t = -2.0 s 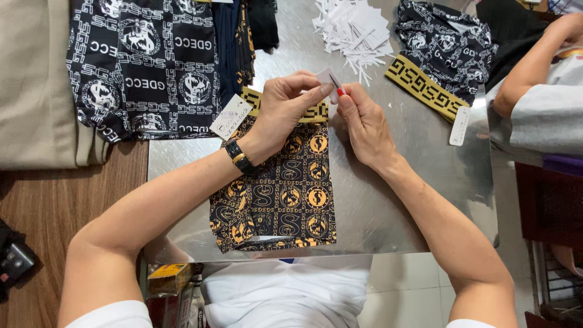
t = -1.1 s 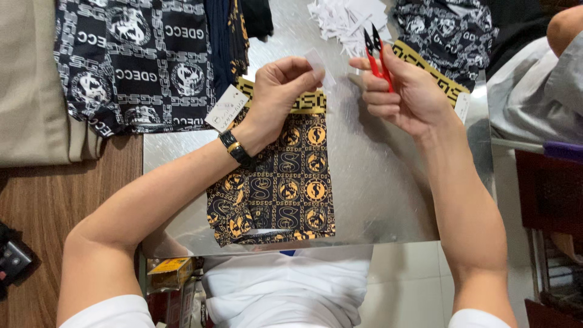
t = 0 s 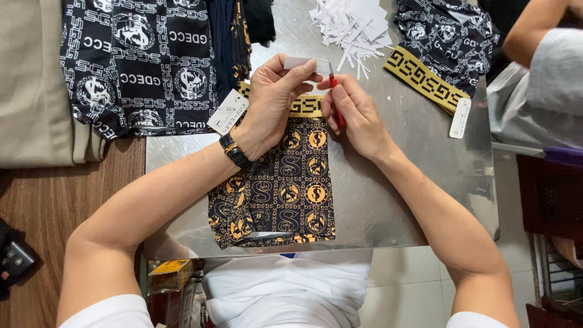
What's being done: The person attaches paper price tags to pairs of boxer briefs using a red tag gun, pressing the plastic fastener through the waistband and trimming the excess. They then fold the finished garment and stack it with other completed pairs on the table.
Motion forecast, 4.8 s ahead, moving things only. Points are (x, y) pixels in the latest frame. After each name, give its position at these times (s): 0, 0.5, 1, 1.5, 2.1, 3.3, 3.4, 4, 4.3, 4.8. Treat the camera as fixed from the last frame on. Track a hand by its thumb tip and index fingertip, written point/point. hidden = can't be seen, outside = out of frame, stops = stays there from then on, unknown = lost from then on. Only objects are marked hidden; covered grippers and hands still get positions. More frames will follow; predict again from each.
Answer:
small white paper piece: (307, 66) (307, 67) (307, 68) (308, 68) (310, 69) (314, 80) (313, 79) (318, 74) stops
left hand: (310, 65)/(307, 66) (312, 67)/(308, 70) (312, 68)/(310, 70) (317, 76)/(314, 65) (319, 80)/(313, 56) (323, 90)/(317, 59) (322, 90)/(317, 61) (318, 79)/(321, 82) stops
right hand: (339, 87)/(320, 88) (335, 89)/(318, 94) (338, 89)/(321, 99) (338, 91)/(323, 101) (341, 92)/(326, 102) (340, 99)/(333, 111) (340, 99)/(333, 111) (344, 95)/(334, 106) stops

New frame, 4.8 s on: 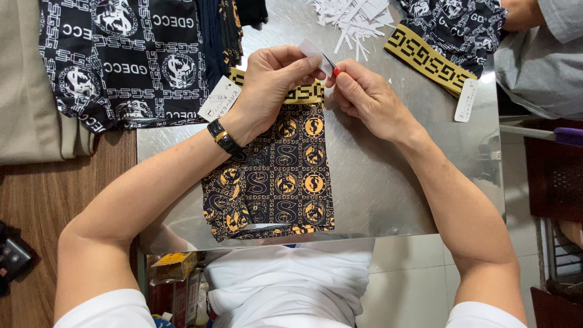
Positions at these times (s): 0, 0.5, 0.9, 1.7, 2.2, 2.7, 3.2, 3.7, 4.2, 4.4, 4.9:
red thread snips: (334, 70) (336, 69) (335, 70) (335, 70) (334, 71) (340, 61) (309, 28) (348, 80) (379, 53) (368, 55) (325, 84)
small white paper piece: (314, 55) (315, 55) (317, 59) (321, 65) (324, 70) (328, 75) (333, 98) (317, 96) (316, 76) (302, 72) (289, 62)
left hand: (313, 59)/(319, 63) (313, 60)/(319, 64) (316, 65)/(321, 69) (320, 72)/(323, 78) (321, 78)/(327, 80) (318, 72)/(321, 78) (335, 107)/(328, 105) (319, 112)/(319, 112) (301, 85)/(305, 80) (305, 83)/(309, 79) (290, 67)/(297, 66)
right hand: (340, 77)/(330, 89) (343, 76)/(335, 89) (341, 79)/(340, 91) (339, 80)/(344, 92) (338, 80)/(341, 90) (350, 57)/(338, 65) outside/(294, 30) (324, 89)/(345, 88) (336, 71)/(366, 75) (328, 72)/(355, 75) (335, 69)/(315, 92)

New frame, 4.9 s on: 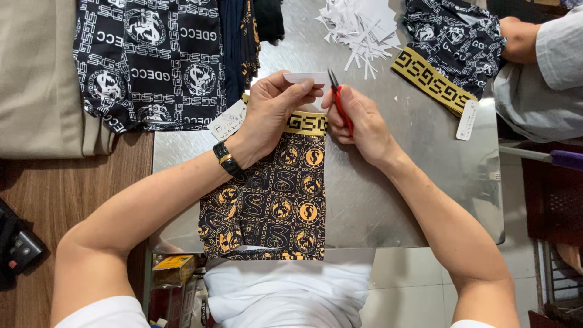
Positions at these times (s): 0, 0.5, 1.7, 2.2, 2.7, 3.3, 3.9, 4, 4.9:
red thread snips: (339, 100) (331, 96) (334, 96) (336, 100) (337, 98) (355, 81) (372, 82) (364, 88) (327, 99)
small white paper piece: (306, 78) (305, 78) (309, 85) (312, 91) (313, 91) (318, 106) (327, 101) (320, 96) (311, 74)
left hand: (307, 83)/(313, 82) (306, 83)/(311, 81) (310, 90)/(317, 89) (314, 97)/(321, 94) (312, 94)/(317, 93) (315, 109)/(322, 99) (318, 109)/(323, 102) (313, 99)/(317, 95) (304, 83)/(310, 81)
right hand: (350, 87)/(328, 107) (341, 91)/(324, 112) (345, 94)/(334, 119) (347, 97)/(341, 124) (349, 92)/(343, 120) (343, 91)/(342, 101) (349, 87)/(358, 94) (359, 83)/(353, 95) (333, 104)/(323, 113)

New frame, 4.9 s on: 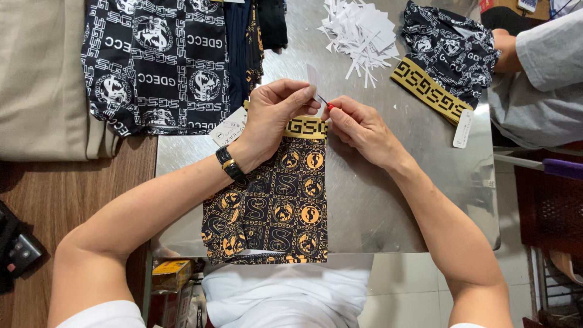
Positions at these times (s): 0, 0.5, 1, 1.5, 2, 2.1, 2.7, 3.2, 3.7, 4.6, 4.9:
red thread snips: (329, 106) (329, 106) (333, 115) (333, 116) (333, 117) (333, 116) (340, 111) (335, 109) (343, 94) (330, 103) (335, 107)
small white paper piece: (313, 82) (314, 83) (319, 92) (321, 96) (320, 97) (320, 95) (314, 89) (315, 88) (316, 90) stops
left hand: (306, 90)/(312, 88) (307, 90)/(312, 89) (313, 94)/(315, 99) (315, 99)/(318, 102) (314, 99)/(319, 102) (313, 98)/(317, 101) (308, 90)/(312, 92) (306, 89)/(312, 93) (306, 90)/(312, 92) stops
right hand: (335, 111)/(324, 120) (334, 112)/(324, 121) (344, 115)/(333, 129) (343, 116)/(333, 132) (343, 116)/(333, 132) (344, 115)/(334, 131) (332, 117)/(338, 100) (330, 115)/(334, 97) (347, 102)/(334, 103) (339, 106)/(324, 119) (345, 105)/(329, 121)

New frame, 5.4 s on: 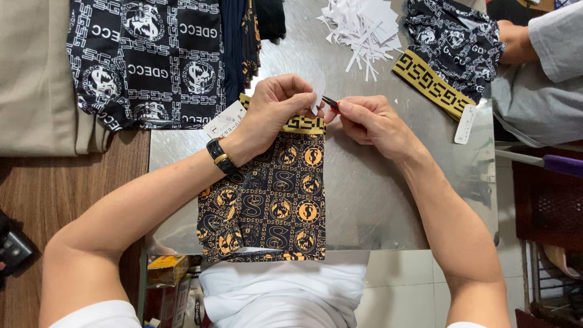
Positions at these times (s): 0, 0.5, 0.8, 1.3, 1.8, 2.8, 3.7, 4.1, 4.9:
red thread snips: (334, 106) (335, 108) (338, 101) (333, 95) (332, 97) (331, 107) (331, 106) (373, 90) (349, 105)
small white paper piece: (318, 93) (320, 94) (317, 91) (319, 90) (320, 92) (315, 99) (315, 100) (321, 97) (321, 107)
right hand: (345, 103)/(330, 122) (344, 105)/(331, 123) (349, 100)/(334, 117) (343, 99)/(327, 111) (341, 101)/(326, 111) (342, 106)/(330, 124) (342, 106)/(331, 124) (354, 93)/(347, 97) (330, 107)/(331, 107)

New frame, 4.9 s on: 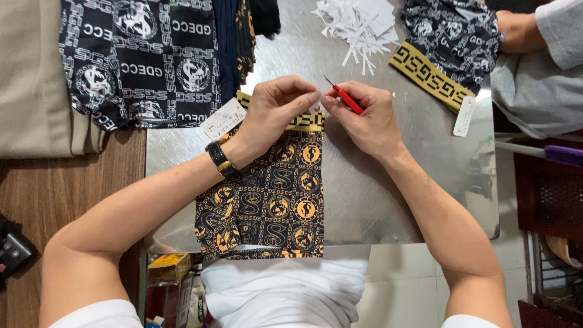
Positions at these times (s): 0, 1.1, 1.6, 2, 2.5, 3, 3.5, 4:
red thread snips: (346, 97) (360, 83) (398, 87) (408, 100) stops
small white paper piece: (318, 100) (316, 96) (312, 91) (325, 100) (323, 101) (337, 120) (332, 128) (326, 131)
left hand: (313, 97)/(320, 94) (309, 89)/(317, 89) (313, 96)/(311, 96) (318, 112)/(316, 104) (317, 107)/(320, 90) (320, 150)/(317, 117) (317, 148)/(320, 111) (316, 140)/(318, 106)
right hand: (327, 100)/(328, 99) (347, 83)/(344, 85) (386, 85)/(408, 77) (322, 106)/(320, 101) (332, 105)/(328, 103) (352, 117)/(351, 116) (338, 124)/(338, 124) (322, 130)/(327, 119)

